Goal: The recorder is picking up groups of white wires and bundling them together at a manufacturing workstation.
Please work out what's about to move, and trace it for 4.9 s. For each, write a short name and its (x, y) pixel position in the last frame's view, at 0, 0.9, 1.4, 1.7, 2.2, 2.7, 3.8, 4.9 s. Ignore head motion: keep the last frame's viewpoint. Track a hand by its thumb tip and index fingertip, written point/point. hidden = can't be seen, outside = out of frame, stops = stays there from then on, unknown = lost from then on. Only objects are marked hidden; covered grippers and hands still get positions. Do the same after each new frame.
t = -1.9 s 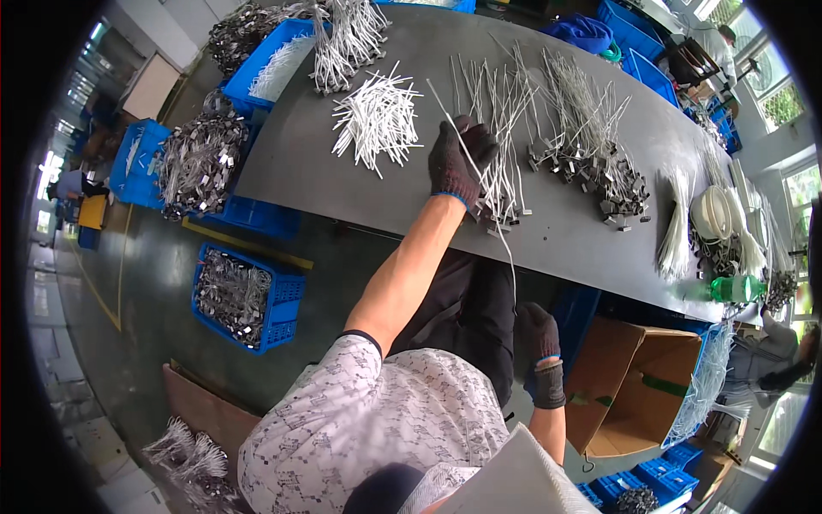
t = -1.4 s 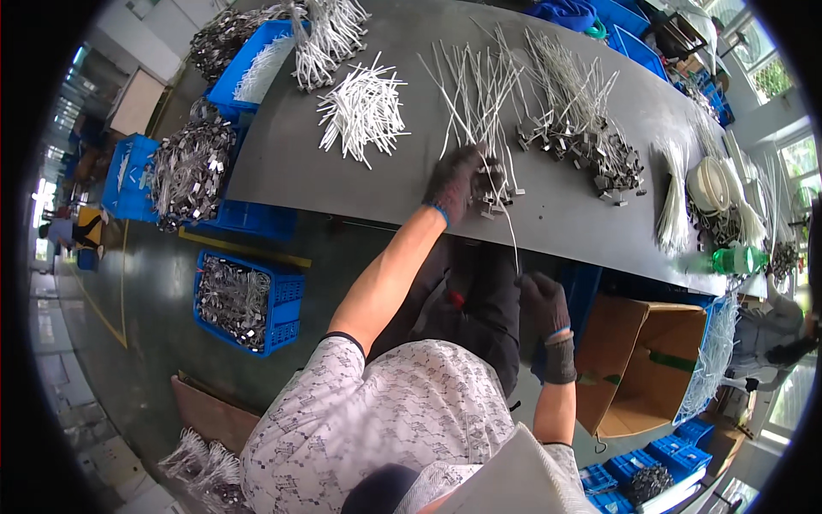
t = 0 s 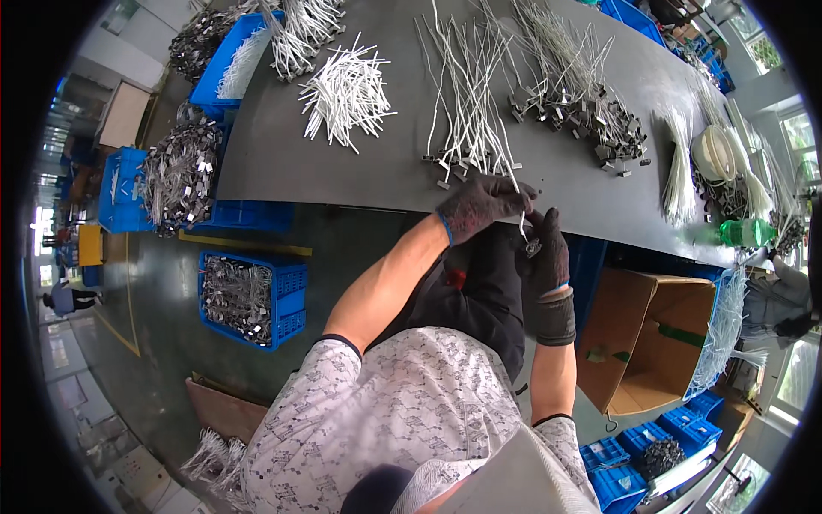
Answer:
bundle of white wires with metal ends: (470, 109) (470, 109) (470, 109) (470, 109) (470, 109) (464, 104) (496, 119) (436, 39)
white wire with metal end: (495, 128) (459, 127) (453, 150) (478, 141) (470, 119) hidden hidden hidden
short white sleeve: (516, 190) (507, 199) (512, 213) (512, 217) hidden hidden hidden hidden
left hand: (529, 204)/(531, 198) (509, 211)/(517, 199) (512, 199)/(514, 200) (515, 197)/(519, 199) (483, 147)/(475, 159) (447, 130)/(435, 128) (501, 82)/(507, 92) (459, 37)/(446, 21)
right hand: (550, 214)/(521, 216) (536, 197)/(504, 209) (536, 208)/(496, 220) (533, 205)/(495, 222) (545, 182)/(530, 183) (473, 111)/(495, 113) (498, 174)/(508, 173) (526, 80)/(536, 84)

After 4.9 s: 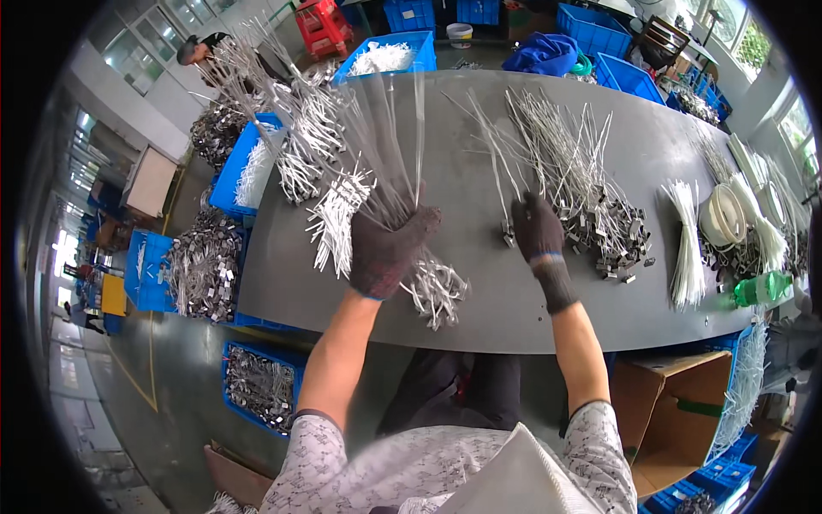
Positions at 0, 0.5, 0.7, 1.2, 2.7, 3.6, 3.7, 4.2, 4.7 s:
bundle of white wires with metal ends: (401, 238) (391, 238) (374, 236) (396, 234) (437, 301) (439, 314) (437, 313) (449, 309) (445, 328)
white cable tie: hidden hidden hidden (678, 257) (463, 321) (481, 309) (489, 292) (480, 278) (473, 299)
left hand: (431, 211)/(419, 187) (410, 203)/(411, 202) (384, 196)/(391, 195) (411, 193)/(417, 203) (483, 272)/(472, 291) (449, 262)/(458, 276) (466, 261)/(475, 270) (483, 263)/(490, 262) (473, 285)/(481, 279)
right hand: (520, 206)/(531, 205) (651, 327)/(655, 321) (671, 317)/(674, 312) (665, 285)/(665, 285) (463, 340)/(465, 327) (500, 335)/(493, 334) (513, 306)/(509, 303) (498, 273)/(492, 264) (486, 315)/(477, 307)

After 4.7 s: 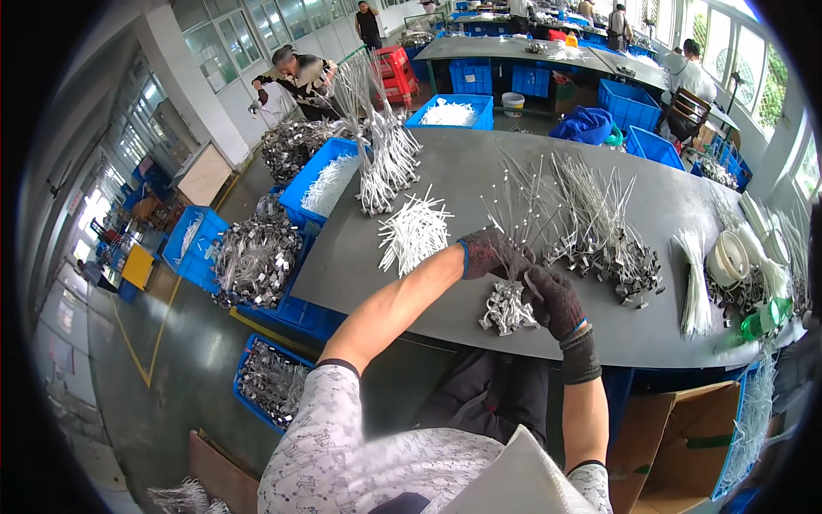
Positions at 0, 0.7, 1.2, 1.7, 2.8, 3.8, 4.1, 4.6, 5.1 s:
bundle of white wires with metal ends: (511, 270) (516, 268) (521, 274) (505, 277) (450, 238) (260, 283) (280, 222) (320, 168) (343, 185)
white cable tie: (524, 271) (509, 270) (525, 285) (514, 280) hidden (258, 291) (252, 171) hidden hidden
left hand: (525, 261)/(530, 261) (496, 253)/(497, 264) (537, 264)/(538, 265) (515, 272)/(515, 268) (454, 206)/(473, 223) (169, 259)/(177, 279) (243, 174)/(279, 181) (320, 137)/(326, 148) (348, 165)/(331, 167)
right hand: (533, 282)/(526, 280) (535, 288)/(534, 287) (542, 262)/(538, 272) (526, 292)/(519, 282) (577, 328)/(575, 324) (559, 355)/(556, 354) (517, 313)/(517, 310) (500, 314)/(504, 303) (499, 311)/(502, 301)

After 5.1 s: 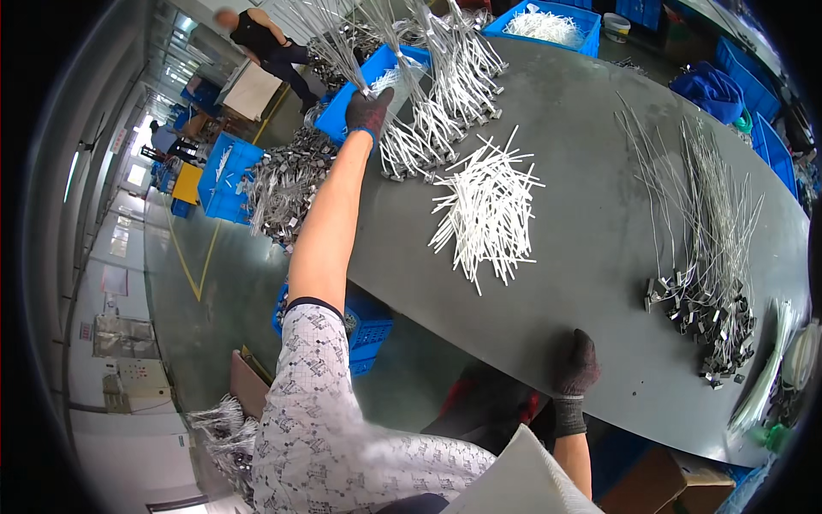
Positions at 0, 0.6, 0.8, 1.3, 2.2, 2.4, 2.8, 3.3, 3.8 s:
pile of short white sleeves: (488, 208) (482, 210) (502, 218) (513, 223) stops
white wire with metal end: hidden hidden hidden hidden hidden (687, 321) (619, 428) (601, 423) (590, 422)
short white sleeve: hidden hidden hidden hidden hidden (500, 293) (546, 326) (599, 297) (587, 303)
left hand: (393, 92)/(370, 92) (479, 172)/(467, 163) (503, 182)/(488, 173) (459, 237)/(450, 222) (484, 291)/(474, 289) (498, 301)/(494, 305) (545, 338)/(545, 337) (615, 325)/(617, 327) (598, 330)/(599, 327)
right hand: (571, 345)/(579, 332) (569, 345)/(578, 332) (571, 345)/(579, 333) (572, 343)/(579, 332) (656, 317)/(667, 315) (656, 353)/(654, 353) (575, 491)/(579, 490) (582, 477)/(584, 477) (573, 480)/(575, 480)

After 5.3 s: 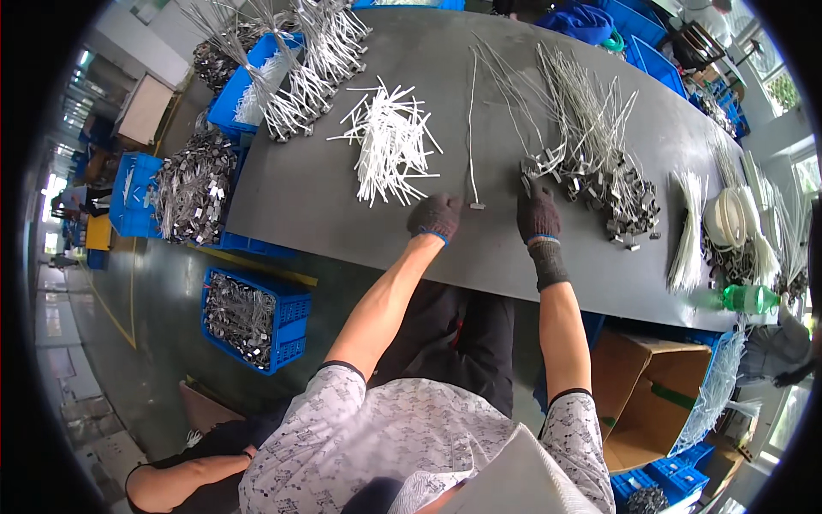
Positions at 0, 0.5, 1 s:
white wire with metal end: hidden (565, 188) (561, 297)
short white sleeve: hidden (421, 179) (428, 201)
left hand: (461, 199)/(452, 203) (436, 200)/(423, 200) (435, 215)/(436, 217)
right hand: (526, 196)/(533, 181) (546, 207)/(548, 216) (545, 392)/(547, 390)

